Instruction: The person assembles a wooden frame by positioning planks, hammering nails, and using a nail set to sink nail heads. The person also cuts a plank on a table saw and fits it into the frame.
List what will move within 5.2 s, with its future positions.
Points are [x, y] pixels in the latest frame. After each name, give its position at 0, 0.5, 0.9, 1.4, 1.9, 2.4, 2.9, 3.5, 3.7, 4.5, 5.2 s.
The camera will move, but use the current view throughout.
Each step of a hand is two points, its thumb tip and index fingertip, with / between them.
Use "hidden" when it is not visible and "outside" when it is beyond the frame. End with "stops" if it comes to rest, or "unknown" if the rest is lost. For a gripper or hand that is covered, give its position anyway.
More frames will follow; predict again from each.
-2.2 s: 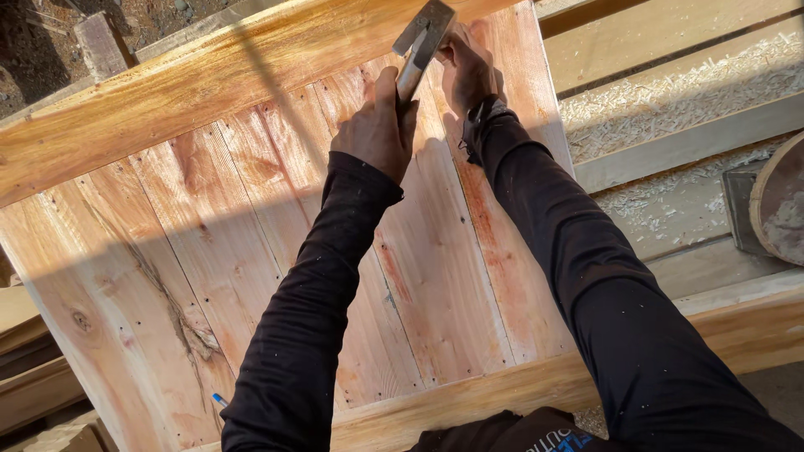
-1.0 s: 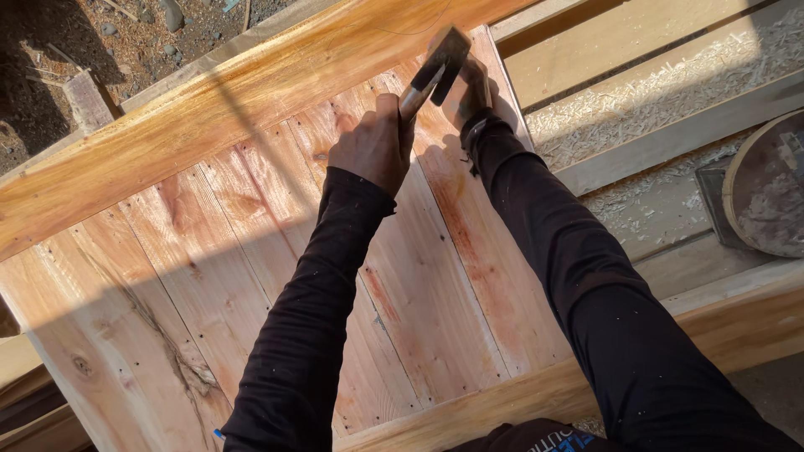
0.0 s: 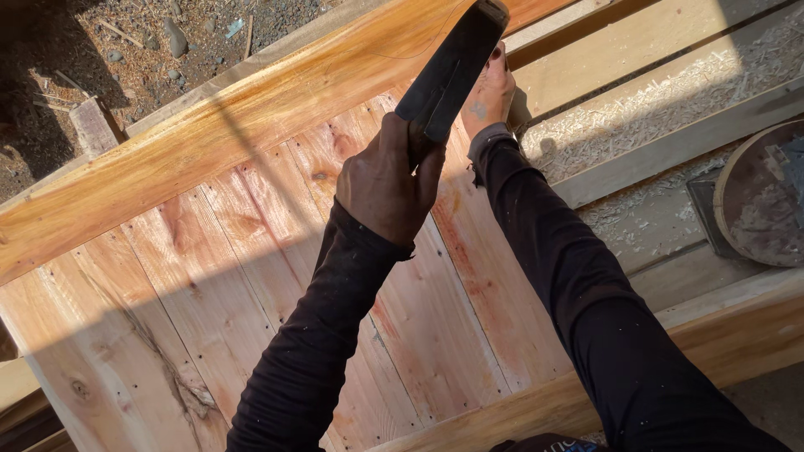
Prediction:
claw hammer: [433, 107] [490, 96] [372, 244] [438, 271] [477, 286] [465, 298] [555, 233] [688, 239] [580, 229] outside [298, 440]
metal nail set: [466, 35] [474, 25] [511, 114] [481, 257] [472, 257] [553, 236] [570, 200] [567, 212] [565, 216] [472, 363] [345, 438]
left hand: [435, 157]/[409, 137] [469, 115]/[449, 91] [392, 255]/[373, 234] [447, 326]/[441, 282] [497, 325]/[512, 273] [486, 318]/[488, 274] [564, 283]/[591, 224] [666, 285]/[752, 245] [609, 268]/[651, 208] outside outside
right hand: [499, 52]/[480, 53] [449, 92]/[449, 82] [501, 123]/[502, 112] [475, 251]/[471, 251] [472, 255]/[467, 243] [537, 223]/[537, 213] [553, 205]/[556, 192] [533, 218]/[551, 204] [543, 219]/[554, 208] [462, 356]/[465, 353] [355, 434]/[363, 417]

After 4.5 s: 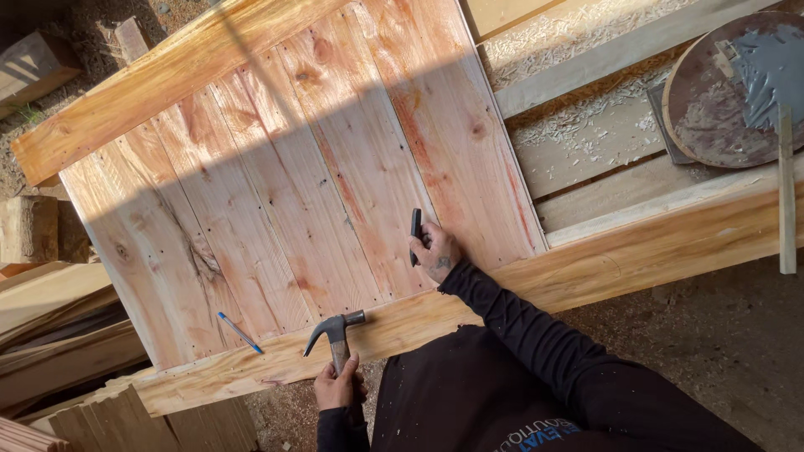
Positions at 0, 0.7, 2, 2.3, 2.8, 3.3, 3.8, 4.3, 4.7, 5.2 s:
claw hammer: [340, 355] [282, 310] [293, 304] [293, 304] hidden hidden hidden hidden hidden hidden
metal nail set: [416, 235] [313, 300] [287, 347] hidden hidden hidden hidden hidden hidden hidden
left hand: [356, 352]/[353, 362] [282, 324]/[273, 318] outside outside outside outside outside outside outside outside
right hand: [413, 238]/[419, 238] [326, 304]/[334, 293] [289, 404]/[293, 399] outside outside outside outside outside outside outside

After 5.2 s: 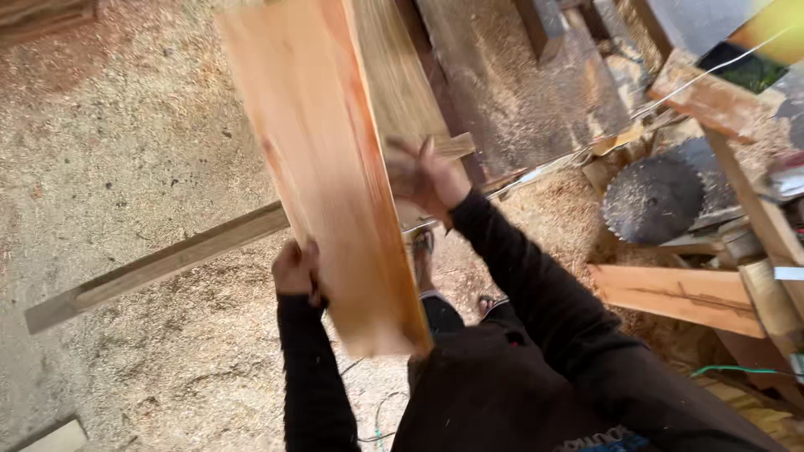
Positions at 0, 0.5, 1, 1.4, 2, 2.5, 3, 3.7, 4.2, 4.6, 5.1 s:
short pinkish wooden plank: [327, 176] [330, 118] [336, 97] [342, 118] [328, 194] [328, 194] [328, 194] [328, 194] [328, 194] [328, 194] [348, 137]
left hand: [316, 242]/[318, 252] [343, 143]/[335, 148] [351, 109]/[332, 97] [367, 121]/[348, 103] [613, 159]/[613, 174] [619, 145]/[622, 149] [620, 138]/[617, 145] [624, 128]/[629, 136] [610, 137]/[620, 146] [601, 201]/[603, 217] [336, 114]/[315, 108]
right hand: [430, 152]/[401, 154] [474, 193]/[468, 197] [510, 202]/[510, 207] [580, 199]/[580, 202] [676, 86]/[682, 71] [654, 63]/[655, 56] [655, 61]/[658, 61] [652, 65]/[657, 66] [657, 72]/[653, 72] [669, 60]/[666, 53] [507, 154]/[506, 151]

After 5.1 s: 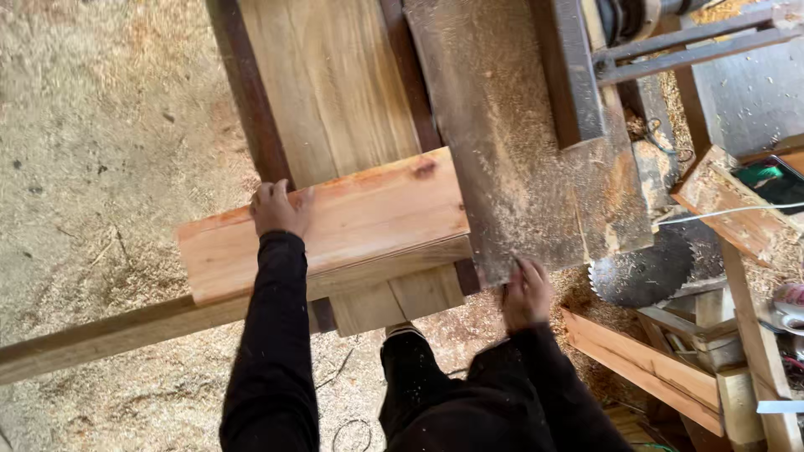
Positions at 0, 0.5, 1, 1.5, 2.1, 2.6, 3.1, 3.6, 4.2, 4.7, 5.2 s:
short pinkish wooden plank: [324, 226] [324, 223] [325, 220] [318, 202] [307, 199] [301, 182] [290, 154] [283, 130] [276, 114] [273, 135] [307, 242]
wooden crosscut sled with long fence: [345, 132] [345, 132] [324, 130] [325, 107] [327, 103] [323, 91] [318, 60] [313, 43] [321, 38] [318, 45] [346, 137]
left hand: [310, 196]/[283, 184] [300, 200]/[278, 193] [297, 196]/[280, 193] [290, 175]/[275, 178] [287, 166]/[272, 170] [283, 149]/[267, 152] [273, 119]/[258, 125] [264, 96]/[250, 103] [261, 82]/[247, 87] [264, 101]/[249, 108] [282, 242]/[242, 243]
right hand: [517, 270]/[514, 263] [466, 219]/[471, 222] [431, 233]/[431, 227] [357, 239]/[362, 229] [355, 227]/[356, 218] [351, 209]/[351, 199] [341, 179]/[343, 169] [335, 156]/[335, 147] [330, 140]/[332, 134] [334, 161]/[332, 149] [392, 266]/[390, 258]

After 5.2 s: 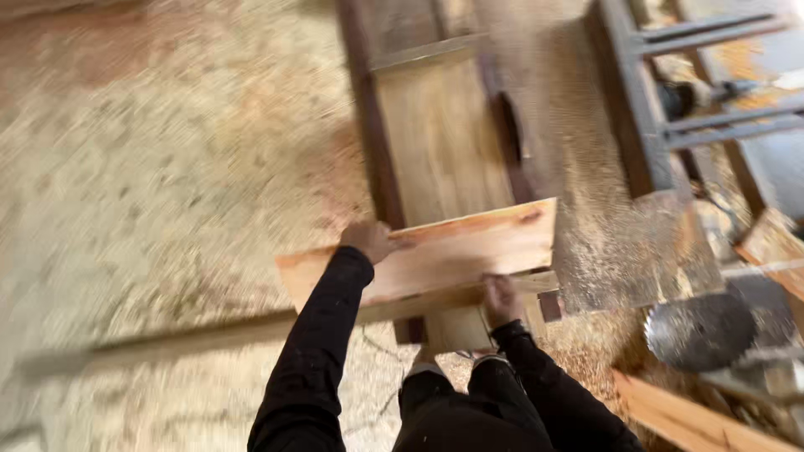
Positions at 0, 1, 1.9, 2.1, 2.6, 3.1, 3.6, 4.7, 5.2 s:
short pinkish wooden plank: [421, 255] outside outside outside outside outside outside outside outside
left hand: [413, 247]/[375, 248] outside outside outside outside outside outside outside outside
right hand: [487, 285]/[483, 278] outside outside outside outside outside outside outside outside

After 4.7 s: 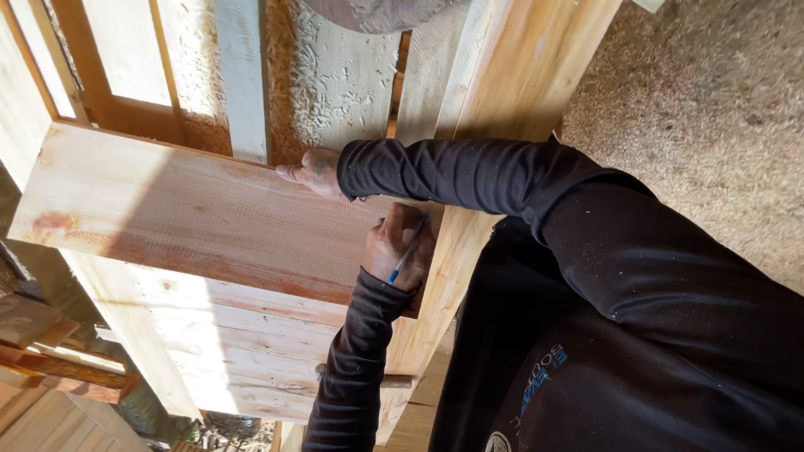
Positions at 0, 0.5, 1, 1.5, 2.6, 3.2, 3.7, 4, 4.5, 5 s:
short pinkish wooden plank: [232, 220] [235, 228] [231, 223] [232, 223] [283, 222] [590, 408] outside outside outside outside
blue ballpoint pen: [407, 251] [411, 251] [413, 253] [413, 255] [309, 320] hidden hidden hidden hidden hidden
left hand: [425, 231]/[417, 223] [429, 230]/[423, 226] [429, 231]/[423, 224] [428, 232]/[422, 224] [330, 315]/[301, 327] [583, 406]/[606, 400] outside outside outside outside
right hand: [275, 175]/[320, 187] [272, 174]/[319, 189] [274, 176]/[321, 191] [276, 175]/[323, 191] [304, 182]/[337, 181] [616, 416]/[619, 402] outside outside outside outside

